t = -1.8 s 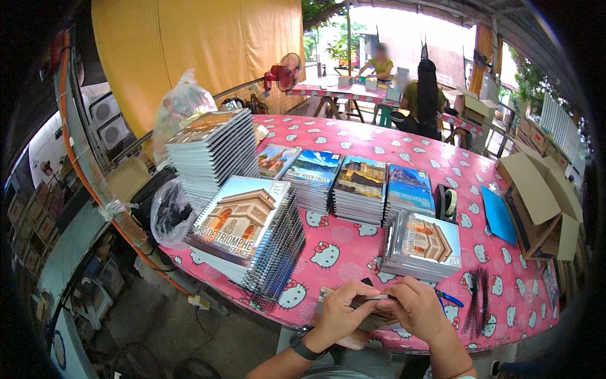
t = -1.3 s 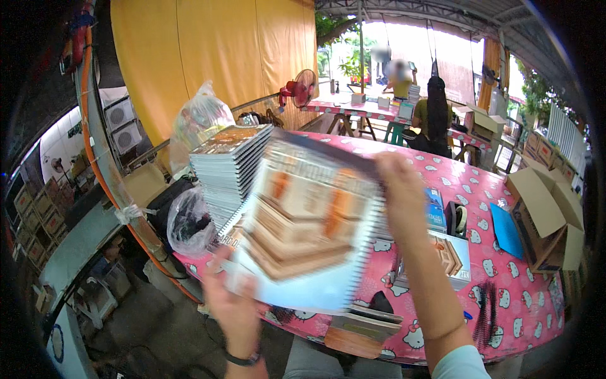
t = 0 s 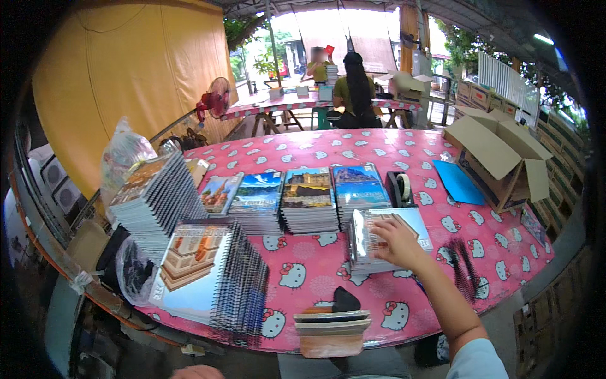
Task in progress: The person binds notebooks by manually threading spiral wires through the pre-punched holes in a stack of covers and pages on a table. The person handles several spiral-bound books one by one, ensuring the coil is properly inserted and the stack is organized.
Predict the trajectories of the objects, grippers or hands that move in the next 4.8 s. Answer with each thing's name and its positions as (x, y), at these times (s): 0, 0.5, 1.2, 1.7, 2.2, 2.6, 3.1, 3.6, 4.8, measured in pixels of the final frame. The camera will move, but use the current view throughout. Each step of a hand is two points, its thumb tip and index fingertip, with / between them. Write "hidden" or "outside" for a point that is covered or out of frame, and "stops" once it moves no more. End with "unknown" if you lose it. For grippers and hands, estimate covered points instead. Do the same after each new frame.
Arc de Triomphe notebook: (391, 234) (359, 294) (342, 311) (349, 310) (341, 316) (331, 322) (332, 319) (341, 319) (336, 316)
black spiral wire coil: hidden hidden hidden hidden hidden (450, 255) (455, 277) hidden (398, 324)
left hand: outside (311, 311)/(316, 295) (288, 322)/(284, 310) (269, 315)/(265, 300) (262, 306)/(265, 301) (279, 300)/(285, 295) (279, 299)/(286, 292) (287, 295)/(293, 287) (371, 329)/(372, 318)
right hand: (372, 249)/(370, 235) (362, 322)/(348, 308) (374, 325)/(371, 316) (357, 323)/(354, 304) (349, 311)/(346, 301) (445, 265)/(452, 256) (465, 257)/(470, 250) (381, 318)/(380, 305) (396, 329)/(390, 318)

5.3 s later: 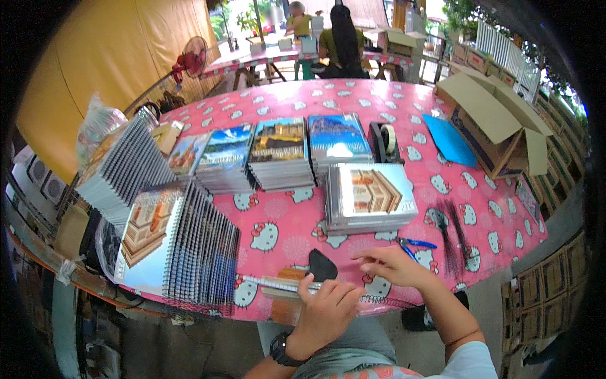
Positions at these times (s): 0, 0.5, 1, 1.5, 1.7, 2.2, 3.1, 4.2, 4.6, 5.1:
Arc de Triomphe notebook: (301, 288) (299, 289) (304, 290) (306, 288) (308, 289) (309, 288) (319, 289) (316, 293) (310, 293) (309, 296)
black spiral wire coil: (386, 301) (368, 301) (364, 303) (375, 303) (372, 305) (364, 304) (335, 306) (317, 296) (300, 301) (297, 306)
black rubber pad: (322, 265) (331, 267) (362, 267) (374, 286) (382, 286) (359, 280) (320, 269) (306, 257) stops
left hand: (361, 306)/(360, 294) (358, 300)/(357, 288) (362, 300)/(358, 284) (344, 301)/(334, 275) (342, 301)/(329, 271) (304, 289)/(248, 253) (279, 279)/(266, 260) (316, 288)/(312, 281) (315, 290)/(315, 285) (316, 290)/(318, 285)
right hand: (359, 275)/(349, 259) (338, 280)/(329, 257) (371, 278)/(359, 259) (392, 286)/(364, 276) (383, 287)/(362, 278) (366, 278)/(347, 276) (337, 269)/(319, 267) (331, 301)/(324, 265) (319, 300)/(326, 281) (324, 299)/(325, 282)

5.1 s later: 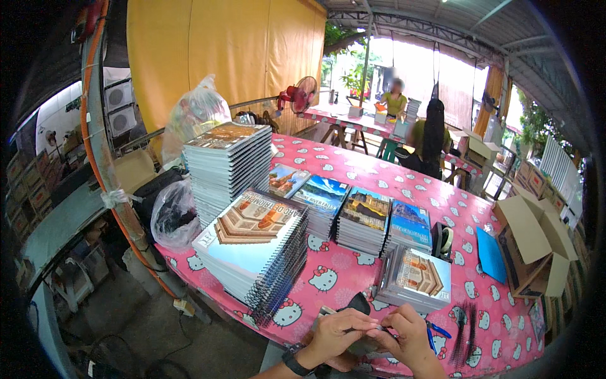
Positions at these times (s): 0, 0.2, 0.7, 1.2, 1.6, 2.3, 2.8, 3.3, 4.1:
Arc de Triomphe notebook: (365, 328) (366, 328) (261, 198) (250, 229) stops
black spiral wire coil: (371, 324) (372, 324) (219, 156) (223, 209) stops
left hand: (367, 328)/(372, 324) (371, 328)/(375, 316) (196, 215)/(178, 199) (198, 230)/(206, 223) (195, 228)/(199, 219) (355, 326)/(360, 309) (347, 321)/(349, 304) (325, 315)/(326, 300) (376, 288)/(380, 280)
right hand: (372, 335)/(381, 322) (376, 334)/(382, 321) (403, 238)/(405, 222) (290, 198)/(293, 196) (310, 211)/(311, 197) (415, 309)/(413, 290) (412, 303)/(415, 295) (411, 302)/(415, 295) (421, 290)/(420, 279)

